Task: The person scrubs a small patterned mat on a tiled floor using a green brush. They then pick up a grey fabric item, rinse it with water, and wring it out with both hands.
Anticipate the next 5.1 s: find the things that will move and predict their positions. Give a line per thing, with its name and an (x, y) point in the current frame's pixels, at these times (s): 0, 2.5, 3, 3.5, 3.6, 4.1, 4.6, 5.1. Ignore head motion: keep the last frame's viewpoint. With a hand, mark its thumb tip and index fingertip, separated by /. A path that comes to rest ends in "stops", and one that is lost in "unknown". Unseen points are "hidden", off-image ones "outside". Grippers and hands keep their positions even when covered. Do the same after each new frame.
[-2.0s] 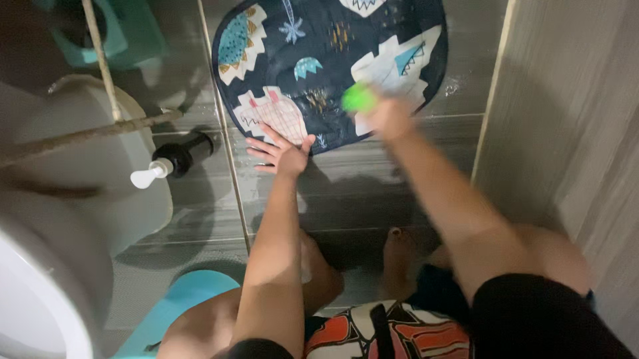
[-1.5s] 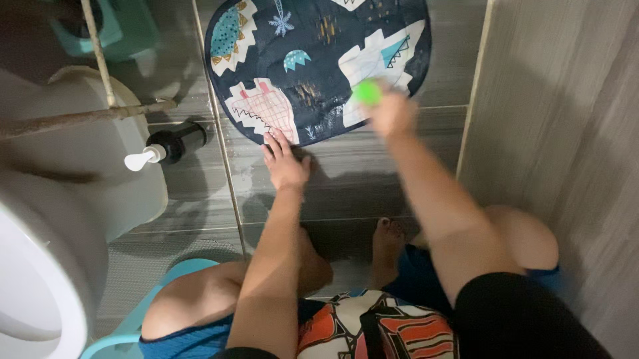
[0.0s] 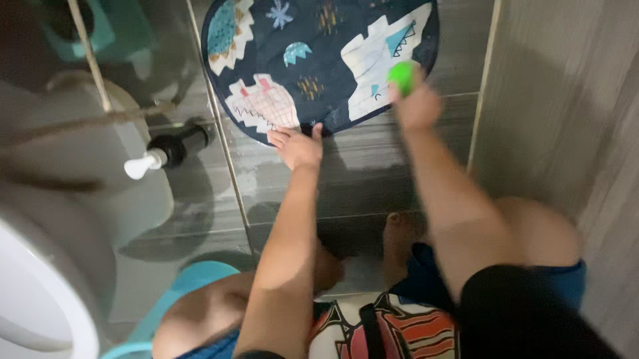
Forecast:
green scrub brush: (402, 77) (395, 73) (394, 70) (398, 66) (400, 66) outside outside (340, 108)
right hand: (385, 84)/(406, 69) (380, 75)/(405, 68) (379, 74)/(402, 69) (382, 68)/(404, 62) (384, 69)/(412, 64) outside outside (341, 119)/(316, 100)

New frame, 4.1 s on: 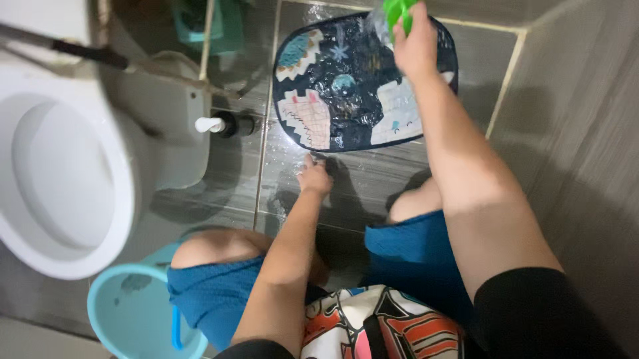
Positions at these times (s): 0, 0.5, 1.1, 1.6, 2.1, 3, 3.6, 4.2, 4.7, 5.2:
green scrub brush: (396, 16) (386, 38) (353, 136) (344, 128) (332, 112) (342, 134) (418, 114) (420, 108) (391, 86) (422, 62)
left hand: (329, 179)/(323, 159) (332, 168)/(323, 153) (351, 154)/(305, 137) (356, 158)/(311, 138) stops
right hand: (398, 28)/(412, 10) (379, 38)/(388, 12) (352, 145)/(337, 124) (353, 132)/(339, 107) (343, 115)/(332, 95) (345, 148)/(340, 122) (413, 130)/(428, 105) (424, 124)/(437, 95) (387, 105)/(403, 95) (420, 81)/(425, 85)

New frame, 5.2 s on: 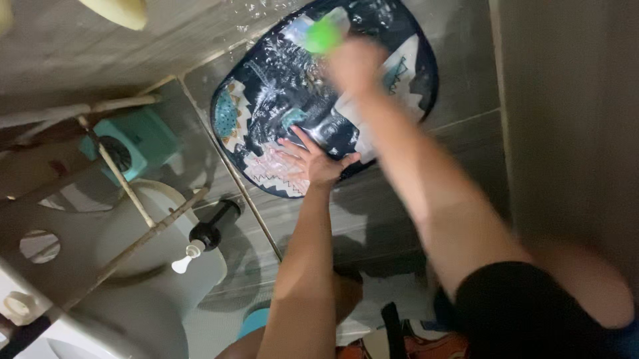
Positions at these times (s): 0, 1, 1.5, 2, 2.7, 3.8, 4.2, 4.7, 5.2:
green scrub brush: (323, 38) (376, 65) (415, 73) (395, 126) (395, 116) (399, 90) (398, 83) (383, 92) (397, 89)
left hand: (357, 159)/(292, 132) (352, 162)/(284, 134) (349, 159)/(283, 128) (368, 146)/(359, 100) (369, 145)/(359, 100) (370, 146)/(358, 101) (374, 146)/(359, 98) (367, 155)/(351, 108) (389, 149)/(324, 122)
right hand: (335, 59)/(343, 57) (367, 89)/(380, 64) (417, 96)/(429, 63) (406, 147)/(412, 113) (403, 141)/(411, 107) (403, 108)/(410, 74) (405, 99)/(412, 66) (389, 111)/(389, 78) (407, 112)/(404, 81)

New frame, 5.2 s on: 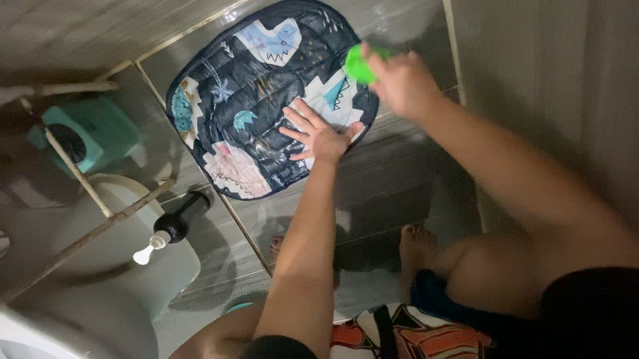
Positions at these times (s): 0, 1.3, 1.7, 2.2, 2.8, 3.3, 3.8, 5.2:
green scrub brush: (363, 64) outside (338, 69) (346, 33) (342, 103) (345, 92) (301, 145) (306, 94)
left hand: (361, 127)/(293, 103) (371, 126)/(301, 97) (370, 121)/(297, 95) (280, 142)/(256, 125) (275, 175)/(247, 145) (279, 168)/(253, 149) (367, 135)/(357, 118) (343, 140)/(321, 121)
right hand: (375, 88)/(370, 55) (348, 25)/(337, 1) (353, 72)/(333, 47) (356, 46)/(353, 21) (334, 119)/(341, 93) (339, 107)/(342, 77) (310, 146)/(286, 151) (307, 101)/(300, 96)

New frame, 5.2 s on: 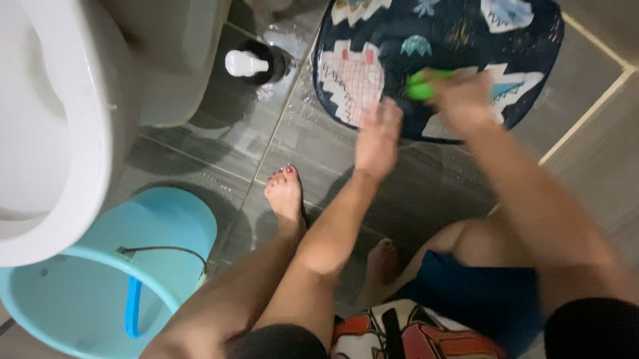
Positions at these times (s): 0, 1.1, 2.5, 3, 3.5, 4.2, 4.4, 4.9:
green scrub brush: (427, 86) (357, 40) (373, 36) (383, 46) (370, 45) (361, 84) (400, 40) (391, 45)
left hand: (393, 144)/(397, 114) (405, 189)/(421, 150) (387, 198)/(409, 153) (383, 177)/(412, 145) (385, 172)/(407, 148) (387, 176)/(404, 150) (389, 168)/(394, 135) (376, 154)/(342, 99)
right hand: (424, 91)/(418, 81) (361, 84)/(371, 64) (369, 65)/(374, 31) (376, 78)/(380, 43) (362, 77)/(367, 41) (358, 101)/(361, 65) (385, 54)/(400, 18) (390, 77)/(392, 72)

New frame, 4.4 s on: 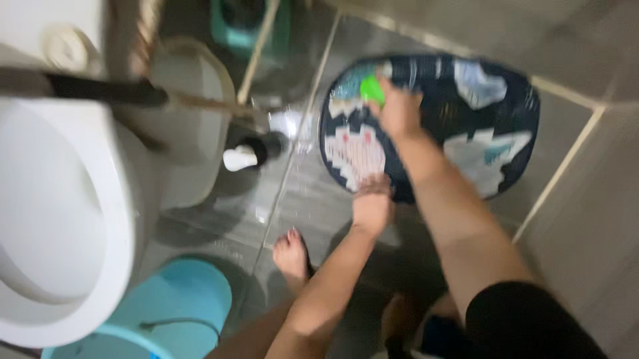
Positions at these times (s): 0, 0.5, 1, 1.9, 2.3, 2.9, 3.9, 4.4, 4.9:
navy dinosaur-patterned mat: (429, 128) (429, 128) (429, 128) (429, 128) (429, 128) (429, 128) (429, 128) (432, 131) (483, 163)
green scrub brush: (373, 90) (395, 85) (441, 63) (415, 109) (504, 139) (427, 182) (261, 202) (266, 215) (266, 215)
left hand: (389, 199)/(388, 168) (375, 187)/(336, 142) (376, 182)/(334, 138) (369, 184)/(333, 134) (368, 182)/(330, 133) (350, 169)/(321, 136) (285, 161)/(268, 153) (359, 122)/(312, 105) (428, 114)/(418, 113)
right hand: (368, 99)/(375, 69) (377, 117)/(379, 111) (394, 98)/(407, 99) (372, 131)/(401, 117) (427, 148)/(452, 146) (381, 177)/(397, 165) (467, 118)/(498, 77) unknown

